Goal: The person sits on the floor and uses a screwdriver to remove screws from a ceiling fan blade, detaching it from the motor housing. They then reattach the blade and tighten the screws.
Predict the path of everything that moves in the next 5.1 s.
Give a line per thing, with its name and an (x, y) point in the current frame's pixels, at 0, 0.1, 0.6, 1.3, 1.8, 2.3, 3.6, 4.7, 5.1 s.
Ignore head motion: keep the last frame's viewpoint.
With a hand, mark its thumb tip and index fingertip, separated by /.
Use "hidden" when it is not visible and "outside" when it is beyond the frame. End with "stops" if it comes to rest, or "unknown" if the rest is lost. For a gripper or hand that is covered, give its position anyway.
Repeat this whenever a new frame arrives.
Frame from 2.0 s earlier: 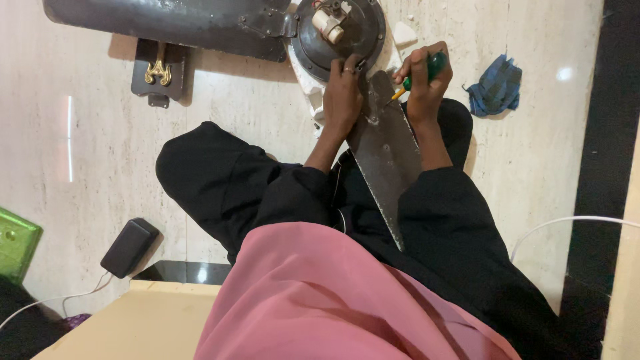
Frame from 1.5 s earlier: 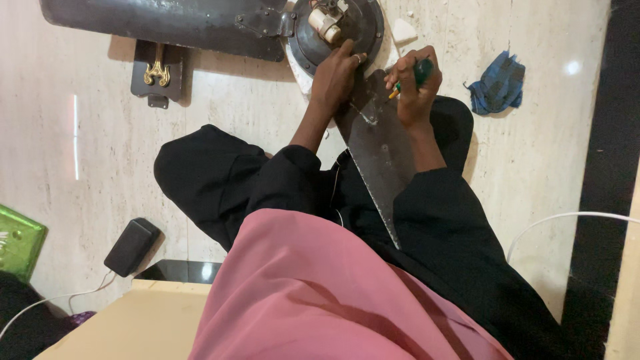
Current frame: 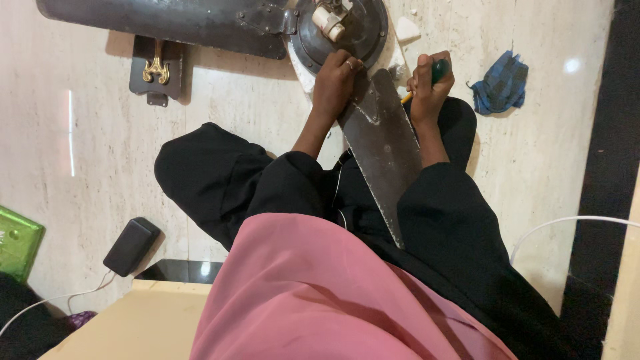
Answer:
green-handled screwdriver with yellow shaft: (420, 87) (420, 87) (419, 86) (399, 61) (389, 57) (390, 54) (364, 44) (370, 50) (373, 43)
right hand: (424, 59)/(426, 72) (423, 58)/(424, 72) (419, 58)/(421, 72) (445, 59)/(422, 50) (427, 54)/(413, 45) (429, 53)/(413, 44) (390, 27)/(365, 21) (358, 40)/(367, 30) (387, 20)/(383, 12)

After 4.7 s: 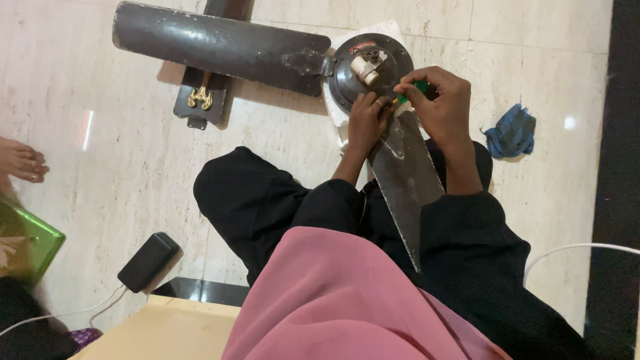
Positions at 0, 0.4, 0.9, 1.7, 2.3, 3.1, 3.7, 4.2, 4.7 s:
right hand: (398, 86)/(406, 78) (425, 71)/(421, 64) (401, 88)/(404, 77) (417, 79)/(417, 67) (393, 88)/(412, 76) (428, 76)/(418, 73) (400, 92)/(408, 78) (409, 81)/(410, 71) (408, 81)/(416, 73)

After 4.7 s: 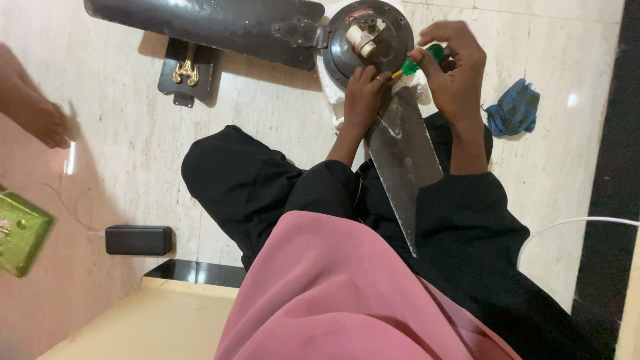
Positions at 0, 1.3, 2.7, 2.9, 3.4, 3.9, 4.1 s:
left hand: (390, 84)/(389, 74) (393, 87)/(387, 61) (385, 82)/(390, 68) (383, 82)/(391, 65) (380, 85)/(386, 66) (384, 81)/(387, 73) (383, 81)/(387, 72)
right hand: (412, 51)/(421, 42) (405, 61)/(414, 42) (418, 52)/(407, 39) (412, 49)/(409, 42) (413, 47)/(426, 44) (387, 68)/(416, 56) (395, 68)/(395, 56)

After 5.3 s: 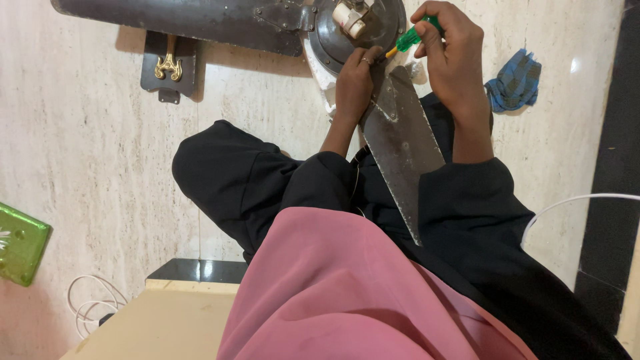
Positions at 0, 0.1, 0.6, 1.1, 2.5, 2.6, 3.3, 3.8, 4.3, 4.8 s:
green-handled screwdriver with yellow shaft: (408, 39) (408, 40) (395, 33) (400, 39) (409, 39) (408, 40) (412, 43) (406, 46) (412, 29) (414, 45)
left hand: (372, 65)/(379, 49) (372, 66)/(379, 50) (385, 64)/(381, 48) (399, 55)/(387, 40) (416, 54)/(402, 23) (416, 53)/(401, 28) (411, 56)/(396, 22) (414, 57)/(406, 26) (424, 40)/(418, 25) (427, 45)/(420, 33)
right hand: (420, 22)/(416, 22) (418, 23)/(415, 20) (380, 37)/(389, 19) (381, 40)/(415, 24) (404, 40)/(417, 25) (400, 40)/(421, 23) (394, 48)/(426, 27) (412, 38)/(412, 25) (396, 23)/(407, 17) (416, 21)/(405, 42)

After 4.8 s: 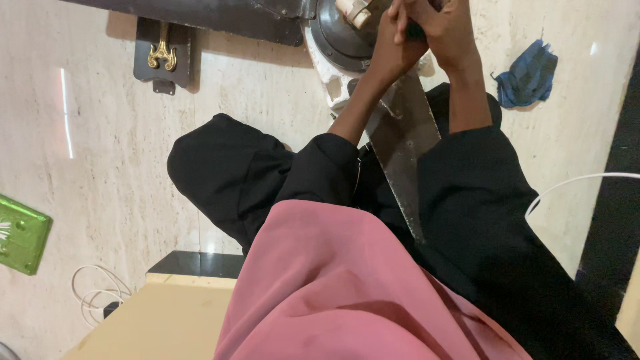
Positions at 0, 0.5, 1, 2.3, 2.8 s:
green-handled screwdriver with yellow shaft: (414, 30) hidden hidden (483, 144) (541, 111)
dark brown ceiling fan: (358, 22) (358, 22) (358, 22) (371, 43) (377, 36)
left hand: (429, 30)/(422, 16) (428, 36)/(426, 17) (425, 46)/(414, 11) (344, 115)/(335, 111) (341, 108)/(334, 108)
right hand: (414, 4)/(403, 27) outside/(433, 3) outside/(407, 14) (406, 165)/(410, 123) (454, 140)/(454, 101)

